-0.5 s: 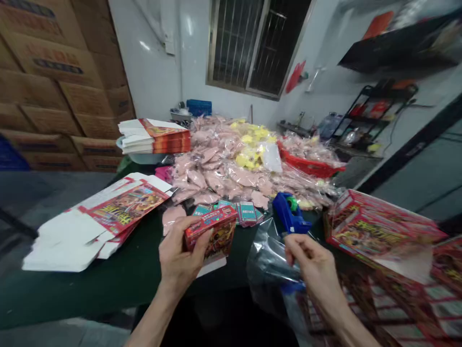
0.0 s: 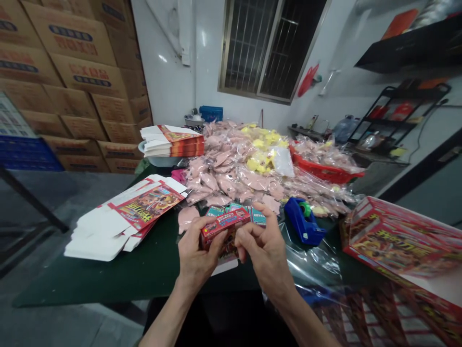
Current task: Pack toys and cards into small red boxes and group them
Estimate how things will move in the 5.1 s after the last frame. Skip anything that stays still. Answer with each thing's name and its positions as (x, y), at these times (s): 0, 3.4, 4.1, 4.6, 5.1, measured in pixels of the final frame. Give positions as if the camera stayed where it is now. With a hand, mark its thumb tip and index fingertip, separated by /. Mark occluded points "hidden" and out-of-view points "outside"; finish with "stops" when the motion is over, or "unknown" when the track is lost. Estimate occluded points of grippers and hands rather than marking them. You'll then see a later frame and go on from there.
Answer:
small red printed box: (225, 233) (210, 242) (224, 261) (220, 258) (225, 248)
yellow toy in clear bag: hidden (249, 203) (257, 234) (265, 250) (237, 227)
left hand: (222, 230)/(215, 221) (208, 244)/(200, 234) (223, 264)/(216, 249) (226, 275)/(218, 254) (224, 268)/(216, 249)
right hand: (240, 229)/(253, 208) (250, 184)/(254, 189) (263, 247)/(269, 250) (275, 260)/(261, 250) (252, 233)/(248, 225)

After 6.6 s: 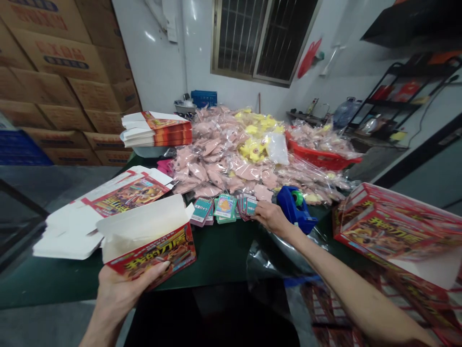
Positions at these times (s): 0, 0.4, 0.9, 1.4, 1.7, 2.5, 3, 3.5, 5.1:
small red printed box: (150, 248) (148, 247) (141, 248) (150, 251) (197, 250) (193, 252) (195, 234) (194, 245) (193, 251)
colorful trading cards: (252, 207) (257, 198) (224, 206) (231, 197) (216, 211) (158, 261) (181, 229) (183, 229) hidden
left hand: (164, 262)/(154, 251) (164, 260)/(154, 248) (158, 260)/(145, 248) (164, 268)/(154, 252) (195, 274)/(195, 250) (204, 275)/(197, 241) (188, 248)/(168, 234) (169, 228)/(162, 219) (173, 243)/(177, 241)
right hand: (253, 215)/(254, 219) (262, 200)/(251, 195) (223, 213)/(229, 214) (237, 195)/(233, 191) (252, 197)/(254, 192) (197, 255)/(188, 245) (222, 233)/(230, 211) (225, 231)/(219, 226) (225, 248)/(213, 240)

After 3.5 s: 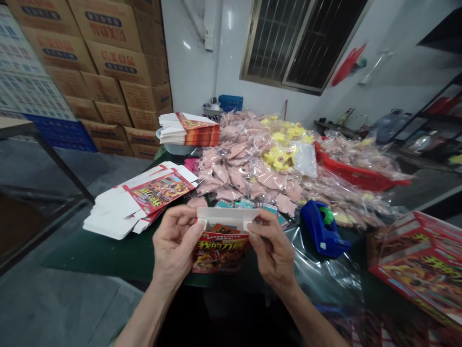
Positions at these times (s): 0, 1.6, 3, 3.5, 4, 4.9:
small red printed box: (223, 245) (224, 252) (227, 234) (227, 235) (227, 237) (231, 251)
left hand: (202, 224)/(196, 214) (205, 240)/(209, 239) (218, 239)/(207, 216) unknown
right hand: (253, 237)/(249, 231) (255, 255)/(246, 245) (340, 223)/(338, 225) (349, 238)/(345, 237) unknown

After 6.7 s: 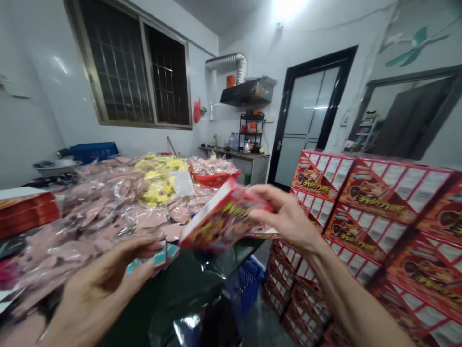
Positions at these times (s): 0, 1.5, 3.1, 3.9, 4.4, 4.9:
small red printed box: (222, 218) (275, 178) hidden hidden hidden hidden
right hand: (248, 217)/(244, 196) (276, 171)/(277, 170) (157, 236)/(158, 234) outside (35, 304)/(22, 296) (73, 329)/(61, 299)

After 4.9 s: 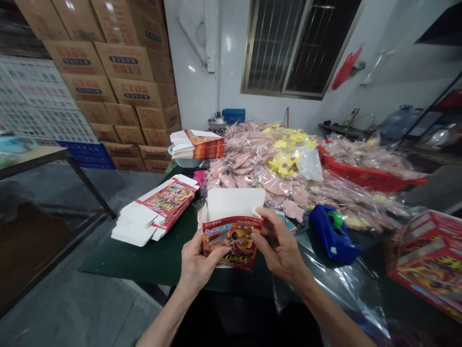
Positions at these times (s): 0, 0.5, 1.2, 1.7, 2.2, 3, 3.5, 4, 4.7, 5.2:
small red printed box: (232, 237) (228, 237) (236, 234) (241, 235) (241, 234) (238, 233) (235, 234) stops
left hand: (227, 248)/(220, 233) (209, 229)/(212, 223) (221, 218)/(226, 210) (227, 226)/(234, 221) (230, 226)/(238, 224) (230, 232)/(221, 214) (230, 229)/(219, 213) (233, 230)/(221, 211) (232, 230)/(222, 214) (233, 238)/(235, 222)
right hand: (255, 235)/(255, 213) (250, 238)/(247, 223) (260, 224)/(255, 212) (265, 228)/(261, 222) (264, 227)/(258, 223) (263, 236)/(262, 212) (350, 231)/(352, 240) (355, 240)/(353, 238) (281, 250)/(280, 265) (242, 234)/(243, 256)

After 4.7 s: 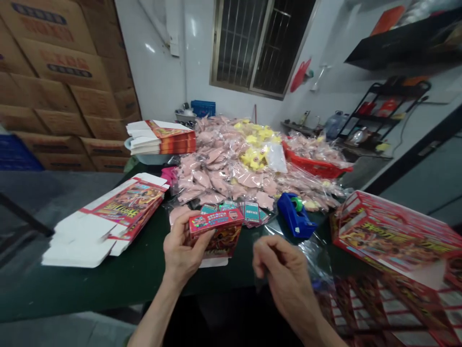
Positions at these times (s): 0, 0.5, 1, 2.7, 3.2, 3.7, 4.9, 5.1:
small red printed box: (216, 232) (217, 236) (217, 237) hidden hidden (215, 237) (214, 261) (211, 279)
yellow toy in clear bag: hidden hidden hidden (254, 160) (250, 157) (267, 151) (219, 245) (216, 274)
left hand: (211, 230)/(199, 215) (213, 238)/(215, 221) (213, 240)/(222, 225) unknown
right hand: (260, 242)/(260, 257) (222, 233)/(225, 255) (223, 228)/(228, 256) unknown

